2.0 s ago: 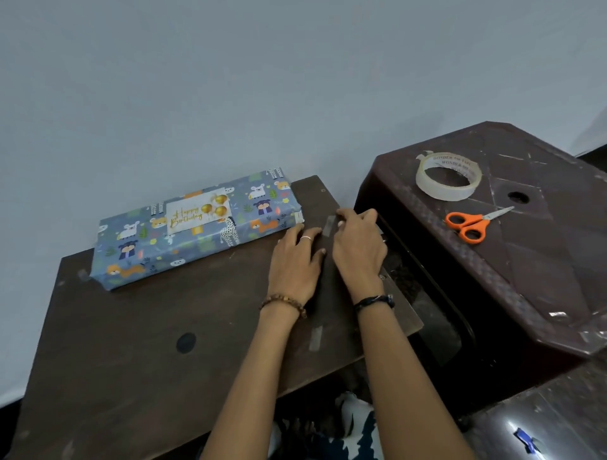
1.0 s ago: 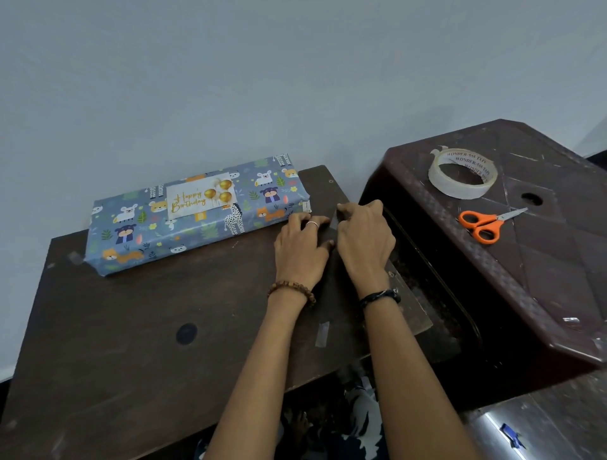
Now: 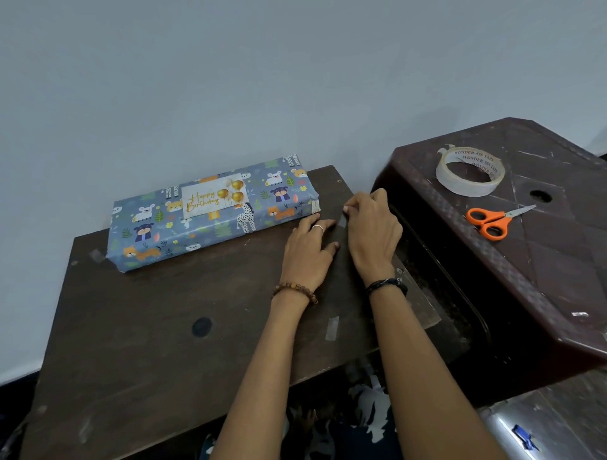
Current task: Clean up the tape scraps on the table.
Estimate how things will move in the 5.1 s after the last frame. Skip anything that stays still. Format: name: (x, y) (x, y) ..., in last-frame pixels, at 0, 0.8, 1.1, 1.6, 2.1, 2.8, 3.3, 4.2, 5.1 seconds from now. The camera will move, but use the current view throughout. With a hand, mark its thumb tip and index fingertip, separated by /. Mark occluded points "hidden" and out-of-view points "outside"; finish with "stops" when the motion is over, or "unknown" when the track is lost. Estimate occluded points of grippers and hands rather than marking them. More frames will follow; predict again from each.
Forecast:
clear tape scrap: (343, 219) (365, 266) (361, 278) (354, 276) (361, 273) (329, 286) (418, 280) (426, 270) (266, 284)
clear tape scrap: (332, 328) (332, 328) (332, 328) (334, 326) (334, 326) (328, 287) hidden hidden hidden
clear tape scrap: (406, 308) (406, 308) (406, 308) (406, 308) (406, 308) (406, 308) (406, 308) hidden (265, 285)
left hand: (333, 239)/(331, 216) (322, 326)/(329, 309) (332, 335)/(331, 322) (330, 323)/(328, 314) (327, 324)/(328, 320) (320, 286)/(327, 289) (391, 313)/(390, 304) (395, 288)/(394, 294) (262, 297)/(261, 285)
right hand: (353, 199)/(355, 205) (388, 253)/(362, 279) (381, 267)/(355, 289) (375, 264)/(353, 286) (379, 263)/(356, 281) (325, 301)/(327, 298) (427, 283)/(415, 280) (433, 282)/(418, 277) (262, 294)/(278, 278)

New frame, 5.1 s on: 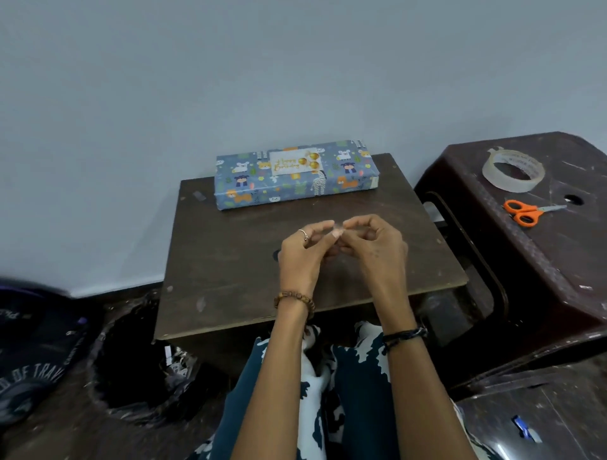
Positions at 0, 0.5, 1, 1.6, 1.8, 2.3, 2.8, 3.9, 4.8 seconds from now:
clear tape scrap: (338, 227) (186, 252) (157, 251) (168, 247) (173, 245) (169, 247) (177, 244) (199, 248) (218, 246)
clear tape scrap: (201, 304) (201, 304) (201, 304) (201, 304) (201, 304) (201, 304) (201, 304) (199, 248) hidden
left hand: (336, 234)/(335, 226) (177, 251)/(186, 249) (141, 251)/(145, 251) (157, 244)/(159, 246) (164, 243)/(164, 244) (158, 246)/(160, 246) (167, 243)/(168, 243) (198, 244)/(196, 246) (219, 244)/(218, 244)
right hand: (338, 230)/(351, 221) (188, 271)/(182, 243) (194, 301)/(194, 285) (197, 296)/(196, 288) (209, 289)/(200, 291) (208, 291)/(199, 302) (219, 291)/(194, 296) (215, 246)/(200, 249) (223, 244)/(218, 239)

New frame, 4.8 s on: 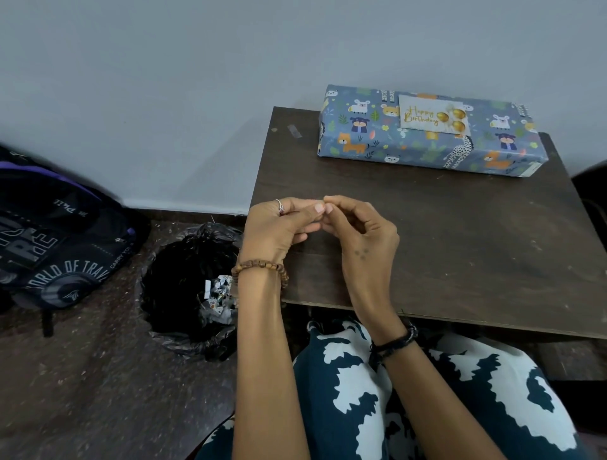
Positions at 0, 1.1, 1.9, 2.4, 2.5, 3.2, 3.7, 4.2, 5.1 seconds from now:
clear tape scrap: (323, 206) (275, 144) stops
left hand: (325, 203)/(325, 203) (280, 147)/(282, 145) stops
right hand: (330, 205)/(326, 196) (308, 130)/(290, 87) (293, 122)/(299, 91) (295, 124)/(300, 88) (297, 123)/(297, 88) (296, 129)/(301, 107) (300, 122)/(300, 106) (301, 122)/(299, 109) (304, 123)/(300, 112)

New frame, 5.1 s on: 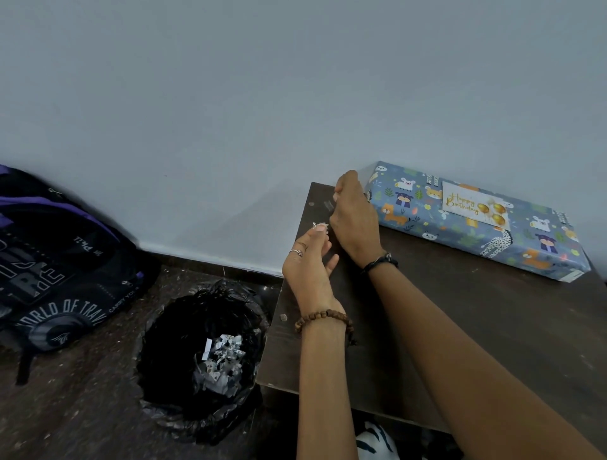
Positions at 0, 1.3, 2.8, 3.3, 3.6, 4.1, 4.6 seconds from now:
clear tape scrap: (320, 226) (316, 226) (323, 229) (408, 238) (424, 248) (433, 238) (404, 243)
clear tape scrap: (329, 205) (329, 205) (346, 214) (414, 239) hidden hidden hidden
left hand: (323, 226)/(324, 224) (321, 227)/(323, 224) (327, 230)/(326, 226) (404, 241)/(407, 234) (418, 244)/(427, 240) (425, 248)/(442, 231) (401, 245)/(403, 241)
right hand: (342, 201)/(339, 191) (348, 205)/(346, 209) (350, 212)/(346, 219) (414, 252)/(407, 247) (429, 249)/(442, 227) (442, 232)/(431, 230) (406, 241)/(406, 229)

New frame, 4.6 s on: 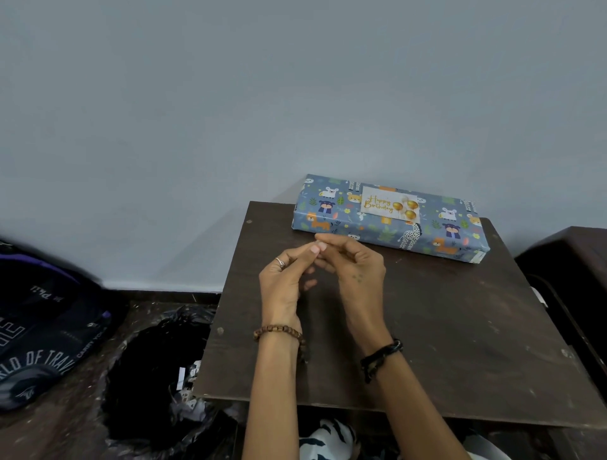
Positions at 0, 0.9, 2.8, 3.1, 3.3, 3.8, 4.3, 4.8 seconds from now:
blue gift-wrapped box with birthday card: (389, 217) (389, 217) (389, 217) (389, 217) (389, 217) (389, 217) (387, 216) (381, 255)
clear tape scrap: (319, 246) (299, 268) hidden hidden hidden hidden hidden hidden
left hand: (319, 248)/(318, 244) (307, 269)/(280, 240) unknown
right hand: (321, 244)/(317, 233) (291, 260)/(291, 258) (144, 360)/(136, 353) (149, 346)/(144, 350) (133, 336)/(132, 343) (289, 242)/(285, 235) (456, 223)/(488, 224) (460, 265)/(488, 255)

